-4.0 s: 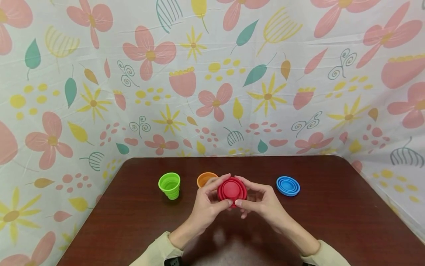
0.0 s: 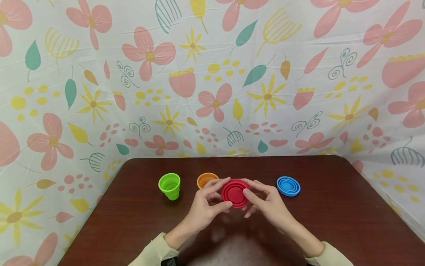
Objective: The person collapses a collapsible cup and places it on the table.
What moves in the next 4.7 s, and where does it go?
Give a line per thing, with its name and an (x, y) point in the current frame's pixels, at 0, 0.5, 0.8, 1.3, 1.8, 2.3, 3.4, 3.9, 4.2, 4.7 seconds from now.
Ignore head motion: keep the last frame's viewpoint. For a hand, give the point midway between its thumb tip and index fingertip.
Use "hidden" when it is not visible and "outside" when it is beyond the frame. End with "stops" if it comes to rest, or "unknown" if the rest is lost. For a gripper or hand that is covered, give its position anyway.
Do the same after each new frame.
red collapsible cup: (236, 193) (235, 193) (236, 192) (236, 193) (237, 192) (237, 192) (238, 193) (241, 194) (244, 195) (252, 187)
left hand: (238, 190) (234, 185) (235, 186) (233, 187) (234, 189) (237, 192) (240, 193) (244, 195) (247, 194) (249, 191)
right hand: (247, 187) (248, 188) (249, 188) (250, 189) (251, 190) (251, 190) (247, 193) (248, 195) (250, 194) (257, 188)

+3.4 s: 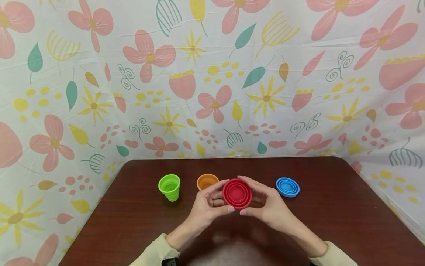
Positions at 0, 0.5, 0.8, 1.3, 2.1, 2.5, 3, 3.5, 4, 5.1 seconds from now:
red collapsible cup: (237, 194) (240, 195) (243, 195) (251, 188) stops
left hand: (240, 194) (243, 196) (246, 195) (248, 192) (250, 192) (250, 194) (250, 194) (250, 193) (250, 194) (229, 197)
right hand: (246, 194) (247, 196) (249, 195) (256, 189) (256, 187) (255, 187) (255, 187) (256, 186) (254, 187) (246, 203)

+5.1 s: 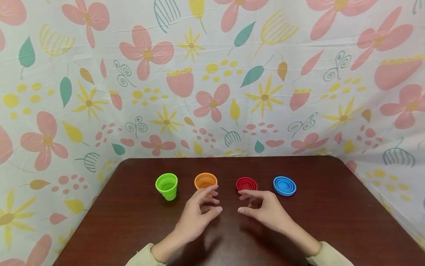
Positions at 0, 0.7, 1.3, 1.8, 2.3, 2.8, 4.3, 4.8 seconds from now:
orange collapsible cup: (206, 183) (206, 183) (205, 185) (208, 188) (208, 187) (209, 188) (226, 195) (228, 199)
left hand: (227, 196) (205, 185) (206, 182) (210, 185) (210, 185) (211, 185) (226, 191) (229, 193)
right hand: (244, 202) (228, 191) (220, 183) (220, 185) (220, 185) (221, 185) (238, 193) (242, 195)

